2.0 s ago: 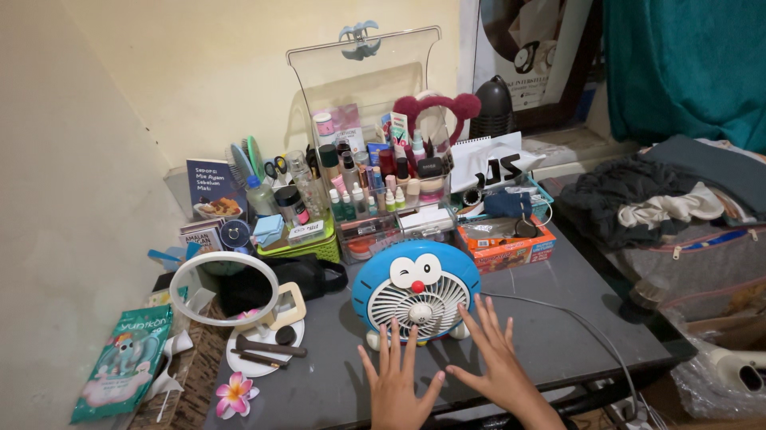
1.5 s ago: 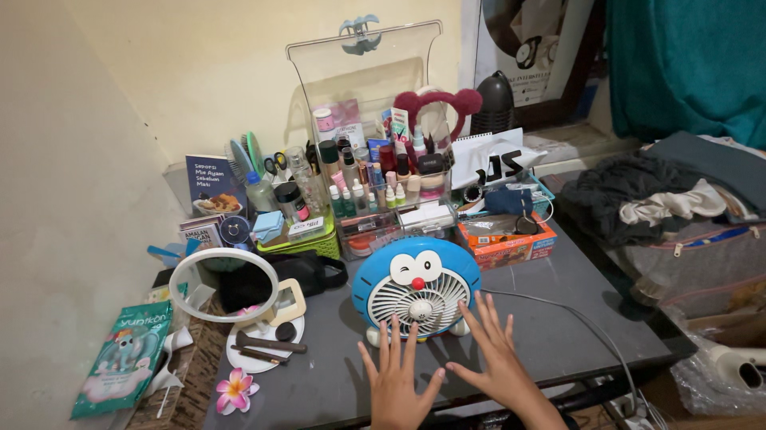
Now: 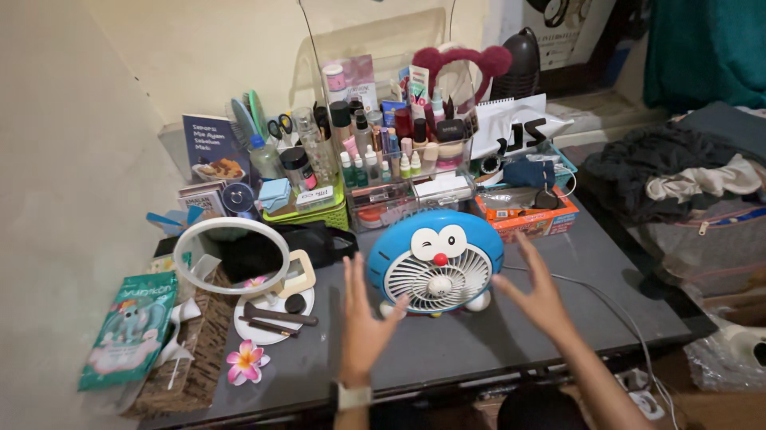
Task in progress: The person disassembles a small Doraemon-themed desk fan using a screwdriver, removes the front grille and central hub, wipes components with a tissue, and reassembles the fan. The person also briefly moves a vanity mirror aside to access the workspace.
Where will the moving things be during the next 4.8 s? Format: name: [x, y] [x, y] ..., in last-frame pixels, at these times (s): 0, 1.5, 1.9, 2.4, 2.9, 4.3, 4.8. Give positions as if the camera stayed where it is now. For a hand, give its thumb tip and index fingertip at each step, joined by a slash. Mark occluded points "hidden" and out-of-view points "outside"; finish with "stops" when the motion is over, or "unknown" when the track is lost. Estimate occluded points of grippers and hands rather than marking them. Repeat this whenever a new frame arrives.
blue Doraemon desk fan: [436, 264] [442, 289] [439, 282] stops
round white fan hub cap: [440, 285] [452, 303] [446, 294] stops
left hand: [406, 298]/[355, 255] [395, 282]/[376, 281] [391, 274]/[376, 273] [394, 272]/[376, 270] [391, 270]/[373, 268] stops
right hand: [495, 281]/[519, 234] [446, 314]/[468, 297] [442, 309]/[454, 290] [449, 316]/[453, 287] [448, 320]/[445, 288] [435, 312]/[446, 271] [439, 315]/[447, 284]

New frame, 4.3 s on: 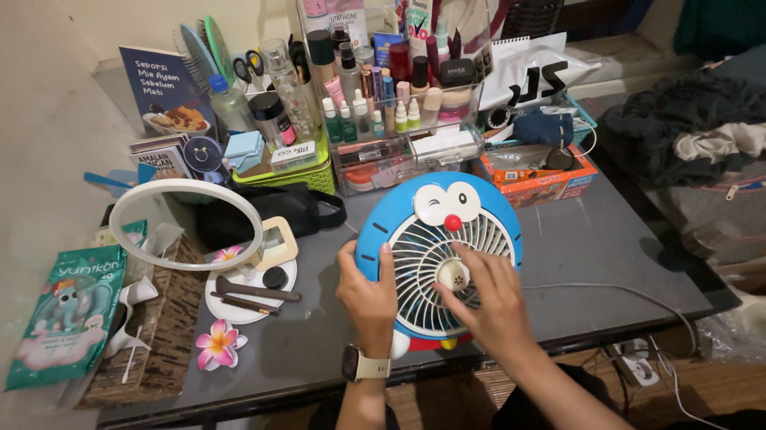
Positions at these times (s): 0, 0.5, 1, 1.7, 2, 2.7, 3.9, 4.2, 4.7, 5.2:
blue Doraemon desk fan: [439, 259] [440, 257] [436, 255] [438, 252] [435, 252] [437, 248] [438, 248] [430, 240] [432, 240] [476, 256]
round white fan hub cap: [452, 276] [455, 275] [491, 268] [517, 221] hidden hidden [525, 225] stops
left hand: [384, 244]/[362, 242] [386, 243]/[363, 241] [382, 243]/[359, 240] [378, 244]/[357, 241] [378, 243]/[355, 242] [384, 245]/[359, 243] [380, 241]/[357, 242] [374, 240]/[350, 240] [372, 231]/[346, 223] [371, 248]/[347, 238]
right hand: [440, 289]/[455, 242] [444, 292]/[455, 257] [488, 293]/[503, 256] [512, 234]/[522, 215] [508, 229]/[524, 203] [450, 281]/[465, 265] [557, 266]/[556, 256] [589, 257]/[580, 239] [512, 234]/[506, 217] [593, 220]/[581, 209]

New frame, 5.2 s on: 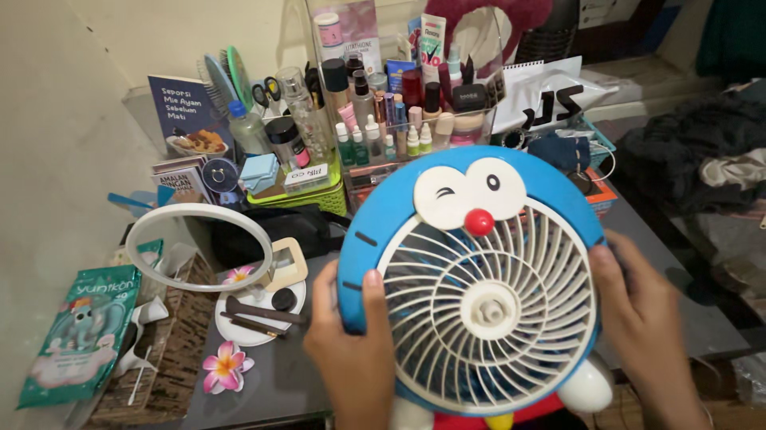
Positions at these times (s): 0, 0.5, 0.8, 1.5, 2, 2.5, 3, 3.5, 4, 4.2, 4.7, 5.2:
blue Doraemon desk fan: [474, 283] [464, 289] [435, 256] [453, 264] stops
translucent screwdriver case lid: [726, 272] [726, 272] [726, 272] [744, 269] [757, 267] [525, 317] [507, 334] [551, 346] [621, 281] [625, 250] [610, 248] [629, 258]
blue screwdriver bit holder: [703, 291] [703, 291] [703, 291] [702, 284] [702, 280] [502, 352] [493, 368] [531, 390] [514, 381] [514, 389] [515, 406] [512, 407]
orange and black screwdriver handle: hidden hidden hidden hidden hidden hidden hidden hidden [527, 354] [526, 362] [527, 395] [524, 398]
left hand: [371, 273]/[350, 262] [369, 282]/[346, 270] [368, 259]/[353, 244] [425, 253]/[383, 224] [615, 293]/[623, 243] [548, 341]/[505, 288] [530, 366]/[473, 295] [569, 417]/[536, 334] [559, 390]/[540, 349] [559, 395]/[532, 349] [556, 408]/[529, 375] [560, 413]/[524, 373]
right hand: [598, 248]/[587, 235] [585, 262]/[575, 250] [499, 245]/[513, 228] [758, 247]/outside [706, 267]/outside [508, 337]/[518, 272] [490, 332]/[495, 303] [532, 345]/[526, 313] [654, 244]/[612, 248] [632, 227]/[650, 226] [598, 239]/[643, 212] [596, 333]/[587, 325]

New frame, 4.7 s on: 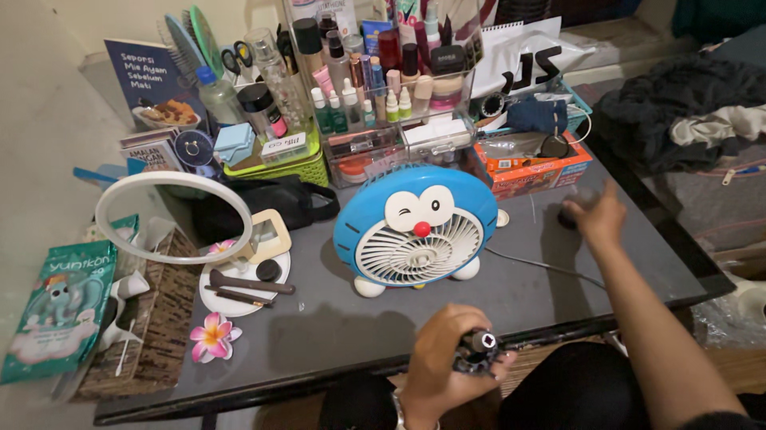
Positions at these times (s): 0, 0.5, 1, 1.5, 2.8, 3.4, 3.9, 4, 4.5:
blue screwdriver bit holder: [474, 357] [470, 359] [470, 360] [463, 351] [462, 335] [433, 328] [433, 341] [433, 342] [444, 340]
orange and black screwdriver handle: [482, 344] [479, 346] [477, 347] [471, 318] [469, 309] [483, 299] [463, 315] [467, 313] [480, 312]
thin metal screwdriver bit: hidden hidden hidden [496, 333] hidden hidden hidden [541, 300] [519, 297]
left hand: [509, 355]/[484, 326] [512, 358]/[479, 323] [510, 366]/[479, 326] [502, 354]/[477, 321] [496, 334]/[475, 310] [469, 325]/[455, 295] [460, 329]/[450, 303] [463, 328]/[451, 301] [465, 330]/[458, 305]
right hand: [563, 205]/[605, 177] [548, 285]/[541, 278] [508, 355]/[501, 343] [508, 326]/[502, 316] [480, 311]/[469, 294] [505, 305]/[498, 285] [556, 283]/[518, 279] [557, 280]/[538, 278] [535, 288]/[527, 274]

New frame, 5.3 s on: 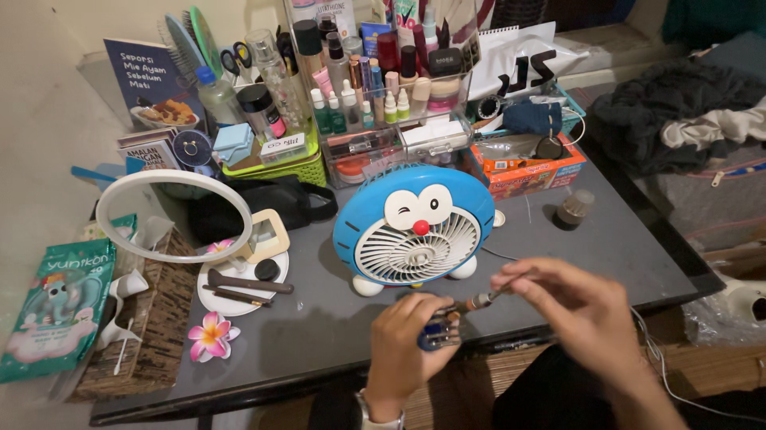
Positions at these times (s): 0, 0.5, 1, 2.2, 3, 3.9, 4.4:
blue Doraemon desk fan: [414, 227] [414, 227] [414, 227] [414, 227] [408, 243] [394, 236] [396, 235]
blue screwdriver bit holder: [436, 333] [436, 325] [526, 297] [544, 280] stops
orange and black screwdriver handle: [470, 305] [464, 295] [563, 258] [461, 303] [316, 246] [313, 239] [316, 238]
thin metal screwdriver bit: [505, 287] hidden hidden hidden hidden [444, 259] [430, 252]
left hand: [455, 330]/[447, 302] [468, 324]/[454, 303] [547, 303]/[527, 276] [444, 276]/[464, 269] [354, 234]/[329, 241] [344, 225]/[321, 245] [347, 225]/[323, 244]
right hand: [521, 288]/[511, 270] [532, 262]/[520, 244] [578, 246]/[565, 246] [466, 311]/[457, 296] [491, 199]/[488, 203] [453, 270]/[453, 255] [445, 264]/[441, 247]

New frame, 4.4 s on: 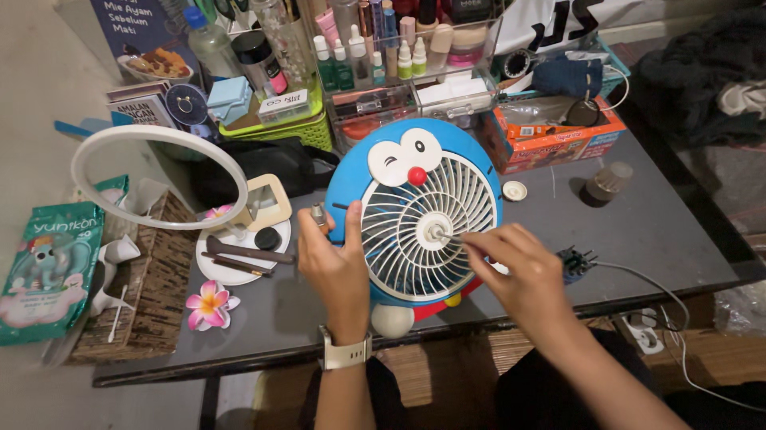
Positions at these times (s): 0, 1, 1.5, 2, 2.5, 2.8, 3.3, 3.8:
blue Doraemon desk fan: [414, 217] [416, 218] [425, 220] [432, 229] [421, 245] stops
orange and black screwdriver handle: [321, 217] [325, 220] [330, 220] [336, 240] [321, 260] [315, 260] [482, 334] [506, 311]
thin metal screwdriver bit: [452, 238] [449, 234] [492, 224] [526, 216] [554, 210] [541, 218] [525, 422] [528, 402]
left hand: [357, 204]/[329, 224] [358, 205]/[334, 225] [365, 206]/[339, 215] [378, 231]/[340, 210] [366, 252]/[332, 236] [321, 263]/[321, 233] [450, 294]/[472, 292] [476, 283]/[492, 278]
right hand: [470, 252]/[466, 233] [460, 243]/[462, 233] [536, 200]/[521, 203] [525, 196]/[513, 204] [560, 215]/[553, 211] [550, 217]/[531, 220] [534, 311]/[473, 361] [514, 321]/[502, 335]

